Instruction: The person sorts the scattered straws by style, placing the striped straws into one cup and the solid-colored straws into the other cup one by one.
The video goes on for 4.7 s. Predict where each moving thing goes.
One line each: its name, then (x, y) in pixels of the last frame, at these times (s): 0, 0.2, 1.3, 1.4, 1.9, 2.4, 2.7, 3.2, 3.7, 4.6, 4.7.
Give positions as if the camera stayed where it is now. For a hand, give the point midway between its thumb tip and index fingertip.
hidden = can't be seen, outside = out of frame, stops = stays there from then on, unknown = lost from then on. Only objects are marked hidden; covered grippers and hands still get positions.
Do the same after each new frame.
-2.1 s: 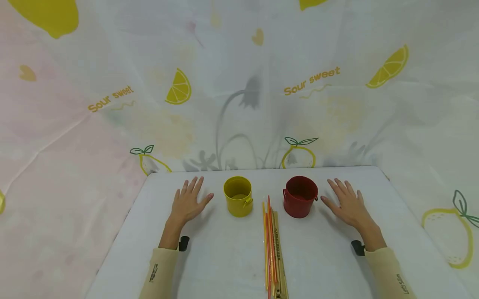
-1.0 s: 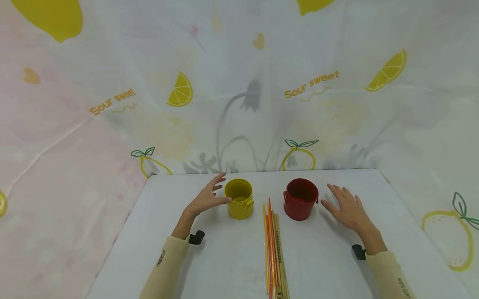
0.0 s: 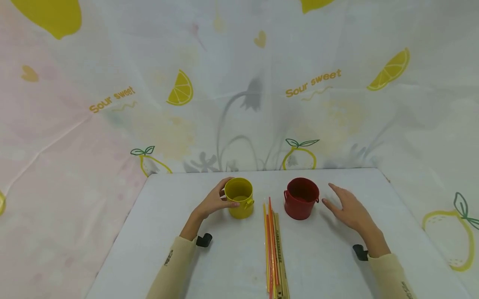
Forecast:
right hand: (323, 194) (322, 197) (294, 230) (292, 231) (283, 235) (277, 241) (276, 243) (276, 244) stops

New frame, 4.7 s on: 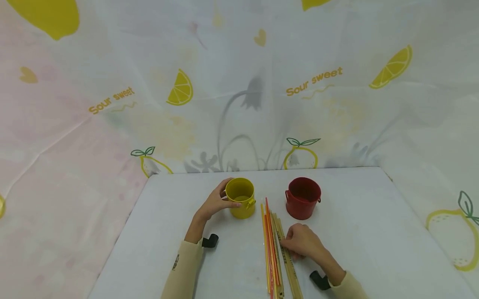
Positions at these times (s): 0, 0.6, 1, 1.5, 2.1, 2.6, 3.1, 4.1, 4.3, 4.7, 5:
tan paper-wrapped straw: (289, 257) (290, 258) (293, 259) (294, 256) (293, 228) (290, 204) (283, 187) (275, 168) (276, 165) (271, 164) (269, 166)
right hand: (281, 245) (281, 244) (281, 244) (282, 239) (288, 213) (289, 194) (284, 176) (276, 161) (277, 159) (274, 160) (271, 164)

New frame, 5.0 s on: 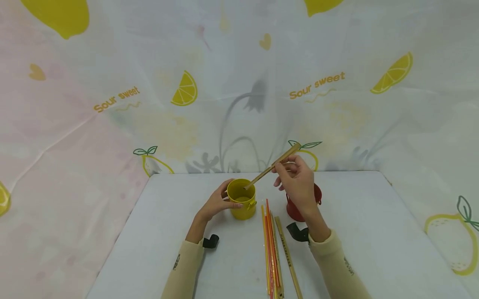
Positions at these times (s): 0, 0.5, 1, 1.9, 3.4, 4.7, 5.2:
tan paper-wrapped straw: (272, 167) (266, 176) (262, 181) (257, 187) (256, 192) stops
right hand: (274, 164) (266, 172) (261, 177) (255, 187) (265, 210) (275, 232) (277, 234)

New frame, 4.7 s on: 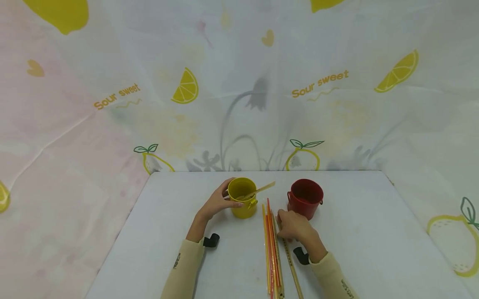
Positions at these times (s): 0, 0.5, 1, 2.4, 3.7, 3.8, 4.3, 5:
tan paper-wrapped straw: (290, 258) (292, 258) (294, 257) (288, 240) (278, 217) (278, 215) (276, 203) (276, 191)
right hand: (276, 232) (278, 234) (278, 233) (275, 214) (273, 198) (273, 197) (275, 189) (284, 179)

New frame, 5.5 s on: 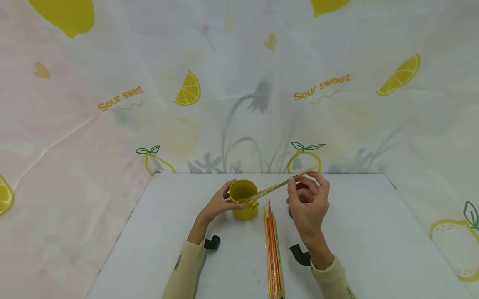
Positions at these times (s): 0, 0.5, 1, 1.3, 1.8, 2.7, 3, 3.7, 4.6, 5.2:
tan paper-wrapped straw: (282, 184) (281, 182) (276, 186) (272, 187) (266, 190) (260, 194) stops
right hand: (295, 178) (290, 180) (283, 182) (279, 185) (271, 189) (258, 196) (258, 197) (261, 199) (262, 208) (265, 218)

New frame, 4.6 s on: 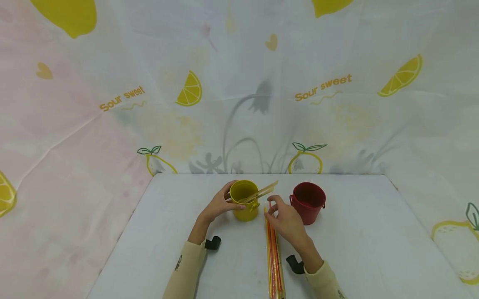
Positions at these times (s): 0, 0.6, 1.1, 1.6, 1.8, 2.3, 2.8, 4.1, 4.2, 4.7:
tan paper-wrapped straw: (280, 258) (280, 258) (280, 258) (280, 258) (280, 258) (280, 258) (280, 258) (283, 253) (283, 253) (284, 248)
right hand: (263, 209) (266, 219) (268, 225) (267, 228) (267, 228) (267, 227) (267, 229) (266, 229) (265, 230) (266, 225)

